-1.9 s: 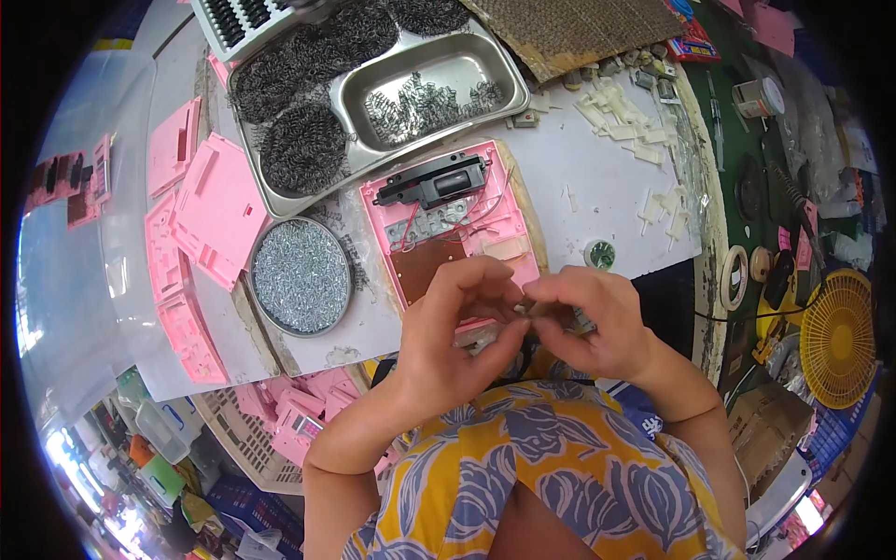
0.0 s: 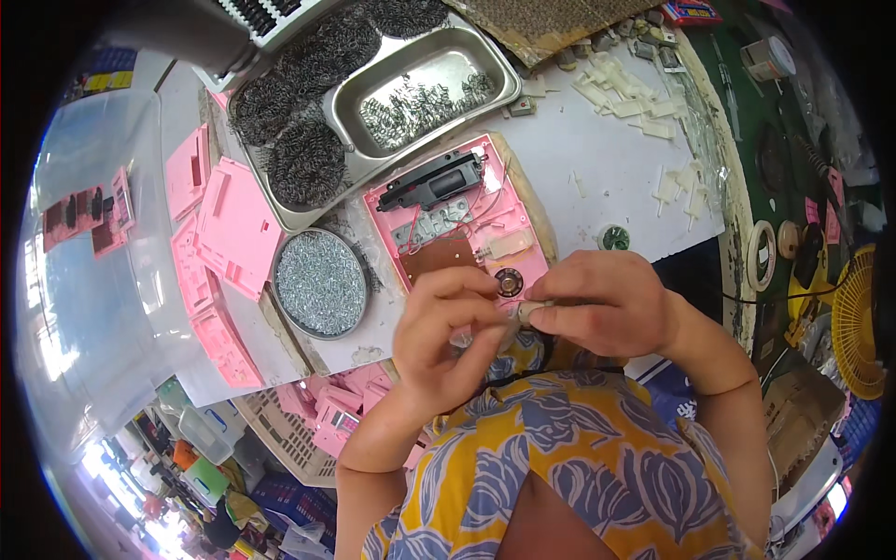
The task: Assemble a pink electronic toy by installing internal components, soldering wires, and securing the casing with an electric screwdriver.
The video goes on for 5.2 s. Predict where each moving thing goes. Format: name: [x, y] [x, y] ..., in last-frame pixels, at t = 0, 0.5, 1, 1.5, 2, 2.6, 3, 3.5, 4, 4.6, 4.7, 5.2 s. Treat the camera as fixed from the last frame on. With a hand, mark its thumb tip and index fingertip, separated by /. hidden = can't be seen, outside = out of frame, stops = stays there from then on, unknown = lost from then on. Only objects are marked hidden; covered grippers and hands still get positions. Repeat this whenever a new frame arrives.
small metal motor: [533, 312] [578, 237] [501, 210] [492, 204] stops
black soldering iron: hidden hidden hidden hidden hidden hidden hidden hidden hidden [638, 250] [627, 250] [619, 249]
thin red wire: [416, 224] [416, 227] [416, 230] [420, 205] [494, 198] [504, 198] [414, 229] hidden hidden hidden hidden hidden
left hand: [495, 316]/[484, 304] [480, 239]/[477, 229] [424, 260]/[419, 251] [437, 215]/[424, 209] [468, 241]/[462, 227] [459, 237]/[452, 224] [403, 250]/[383, 239] [472, 232]/[476, 224] [473, 229]/[467, 219] [488, 222]/[481, 211] stops
right hand: [546, 327]/[534, 315] [584, 254]/[577, 223] [528, 212]/[510, 189] [513, 210]/[501, 188] [493, 222]/[492, 210] [497, 218]/[499, 207] [505, 232]/[500, 222] [580, 209]/[584, 201] [837, 205]/[834, 209] [618, 260]/[634, 231] [605, 260]/[621, 231] [595, 261]/[612, 232]

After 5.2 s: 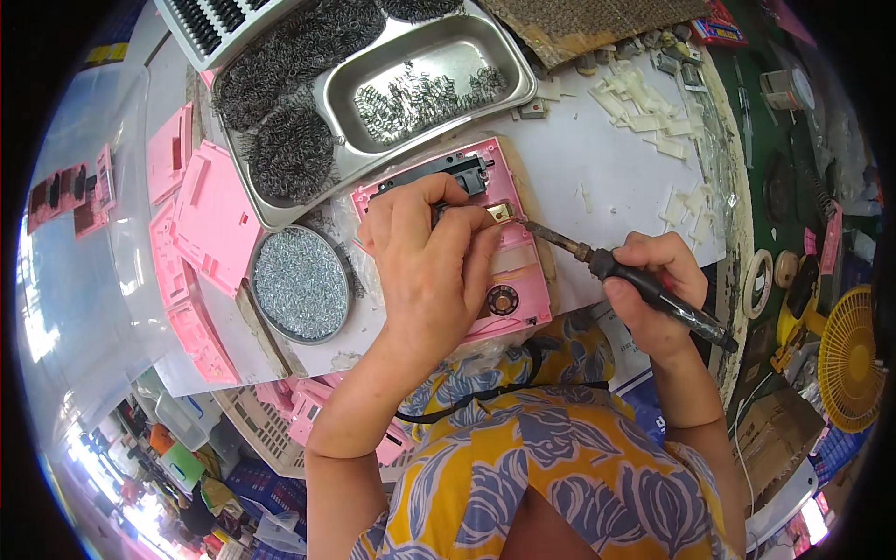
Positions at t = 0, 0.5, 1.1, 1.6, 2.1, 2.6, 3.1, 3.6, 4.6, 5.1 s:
black soldering iron: [626, 274] [614, 294] [629, 291] [634, 286] [633, 282] [616, 279] [620, 274] [631, 271] [640, 261] [474, 181]
thin red wire: hidden hidden hidden hidden hidden hidden hidden hidden [410, 230] [446, 231]
left hand: [487, 234]/[482, 220] [487, 232]/[483, 221] [489, 233]/[481, 218] [488, 235]/[483, 224] [488, 230]/[481, 221] [491, 229]/[484, 218] [490, 227]/[484, 215] [492, 227]/[484, 214] [397, 267]/[391, 255] [448, 240]/[446, 230]
right hand: [599, 284]/[620, 256] [588, 299]/[610, 278] [605, 299]/[628, 277] [609, 296]/[635, 274] [605, 289]/[627, 269] [590, 282]/[608, 258] [593, 277]/[612, 255] [602, 275]/[625, 249] [619, 267]/[643, 231] [462, 233]/[434, 144]

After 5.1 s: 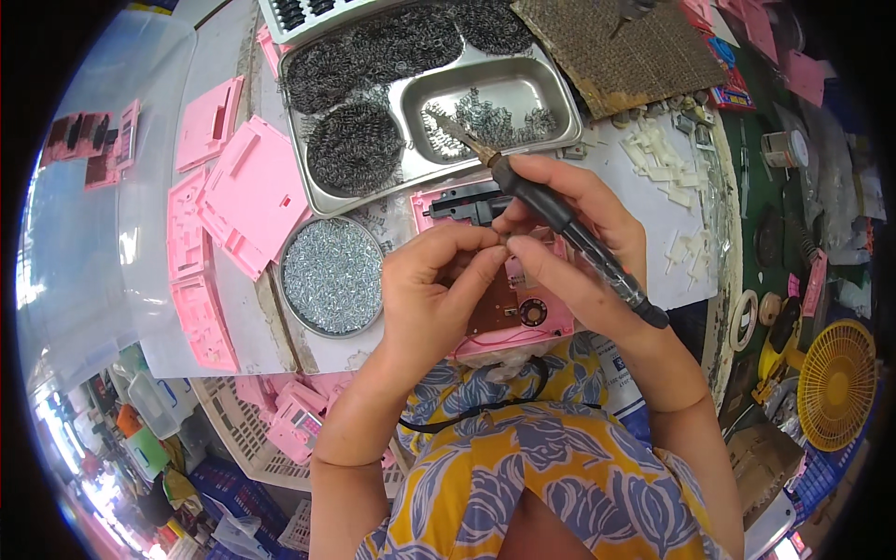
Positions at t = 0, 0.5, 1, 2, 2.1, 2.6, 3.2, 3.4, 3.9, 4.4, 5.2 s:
black soldering iron: [539, 200] [541, 202] [535, 207] [632, 270] [619, 285] [593, 280] [607, 276] [600, 272] [596, 264] [600, 267] [653, 280]
thin red wire: [501, 241] [496, 240] [502, 244] [495, 225] [490, 224] stops
left hand: [495, 251]/[494, 242] [487, 247]/[493, 245] [491, 247]/[498, 252] [485, 238]/[478, 237] [482, 237]/[475, 236] stops
right hand: [520, 243]/[513, 164] [513, 242]/[510, 164] [512, 248]/[509, 175] [627, 292]/[646, 250] [606, 303]/[621, 263] [577, 292]/[585, 262] [594, 292]/[600, 263] [590, 285]/[594, 256] [581, 275]/[581, 247] [577, 275]/[580, 247] [644, 298]/[658, 264]

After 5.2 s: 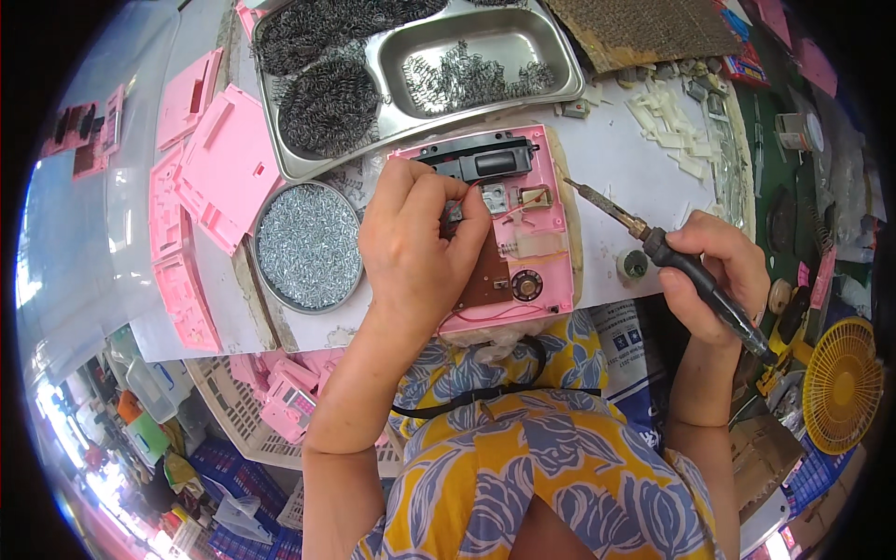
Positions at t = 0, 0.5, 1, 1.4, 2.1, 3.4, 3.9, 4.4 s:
black soldering iron: [668, 255] [698, 251] [691, 253] [657, 325] [637, 317] [640, 322] [804, 304] [842, 316]
thin red wire: [479, 182] [456, 195] stops
left hand: [469, 195]/[459, 197] [512, 270]/[509, 242] [513, 262]/[511, 256] [517, 273]/[517, 262] [516, 271]/[516, 258] [510, 295]/[524, 278] [498, 300]/[519, 280] [503, 293]/[517, 280]
right hand: [656, 275]/[674, 237] [687, 276]/[707, 232] [687, 278]/[706, 235] [646, 341]/[655, 312] [617, 329]/[624, 299] [622, 337]/[629, 306] [808, 304]/[811, 292] [837, 269]/[837, 268]

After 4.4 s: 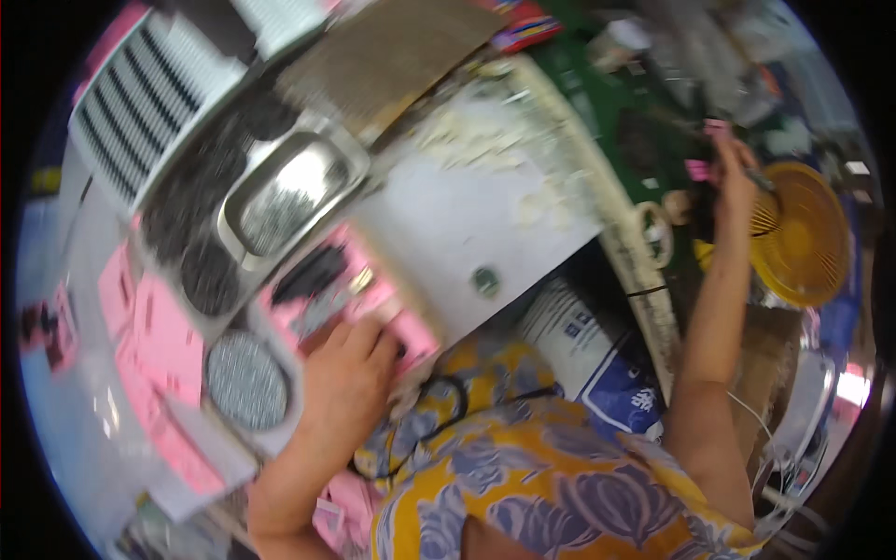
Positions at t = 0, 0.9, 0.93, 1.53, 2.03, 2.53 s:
black soldering iron: [753, 175] [741, 165] [741, 165] [734, 159] [553, 294] [493, 330]
left hand: [386, 360]/[389, 346] [389, 352]/[389, 336] [389, 352]/[390, 336] [389, 341]/[387, 330] [386, 349]/[385, 338] [388, 351]/[384, 339]
right hand: [721, 138]/[722, 137] [559, 238]/[546, 210] [579, 221]/[569, 197] [753, 168]/[748, 168] [579, 295]/[574, 266] [494, 340]/[492, 321]

